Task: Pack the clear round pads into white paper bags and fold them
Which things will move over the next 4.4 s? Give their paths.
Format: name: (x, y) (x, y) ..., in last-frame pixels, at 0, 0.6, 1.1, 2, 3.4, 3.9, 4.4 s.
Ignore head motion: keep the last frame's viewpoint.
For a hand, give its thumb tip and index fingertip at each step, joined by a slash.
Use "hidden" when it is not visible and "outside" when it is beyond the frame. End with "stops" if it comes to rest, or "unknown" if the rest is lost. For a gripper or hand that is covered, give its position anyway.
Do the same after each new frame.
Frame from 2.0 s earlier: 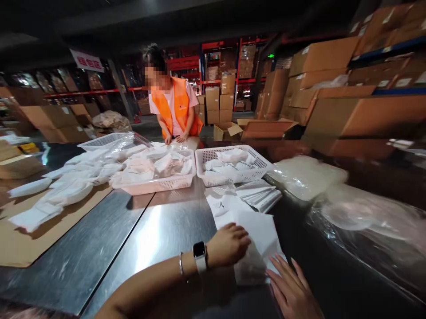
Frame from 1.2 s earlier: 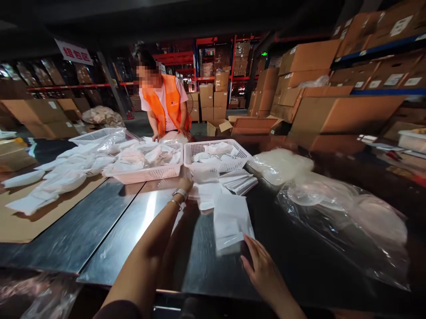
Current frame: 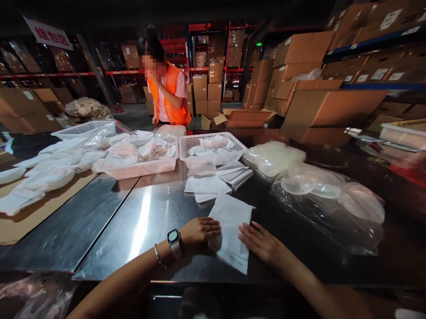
white paper bag: (231, 230) (229, 236) (225, 223) (223, 228) (223, 214) (206, 127) hidden
left hand: (217, 246)/(223, 236) (207, 251)/(208, 249) (205, 230)/(207, 239) (201, 226)/(204, 235) (227, 228)/(228, 206) (203, 200)/(206, 193) (204, 192)/(210, 188)
right hand: (253, 244)/(238, 237) (244, 249)/(235, 244) (249, 235)/(241, 236) (241, 221)/(250, 232) (222, 210)/(218, 211) (238, 137)/(238, 135) (303, 197)/(295, 190)

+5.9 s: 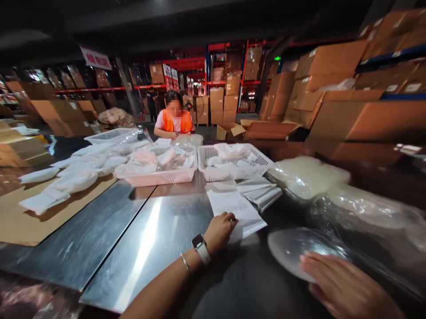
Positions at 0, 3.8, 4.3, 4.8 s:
white paper bag: (238, 215) (266, 231) (261, 234) (256, 237)
left hand: (231, 226)/(239, 225) (255, 241)/(251, 255) unknown
right hand: (310, 281)/(297, 266) (244, 250)/(243, 255) unknown

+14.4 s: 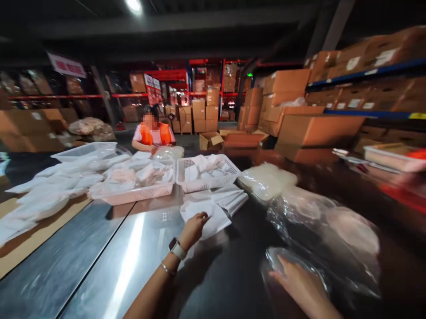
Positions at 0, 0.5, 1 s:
white paper bag: (208, 217) (204, 217) (212, 230)
left hand: (200, 224)/(211, 220) (200, 228)/(203, 229) (206, 243)/(210, 243)

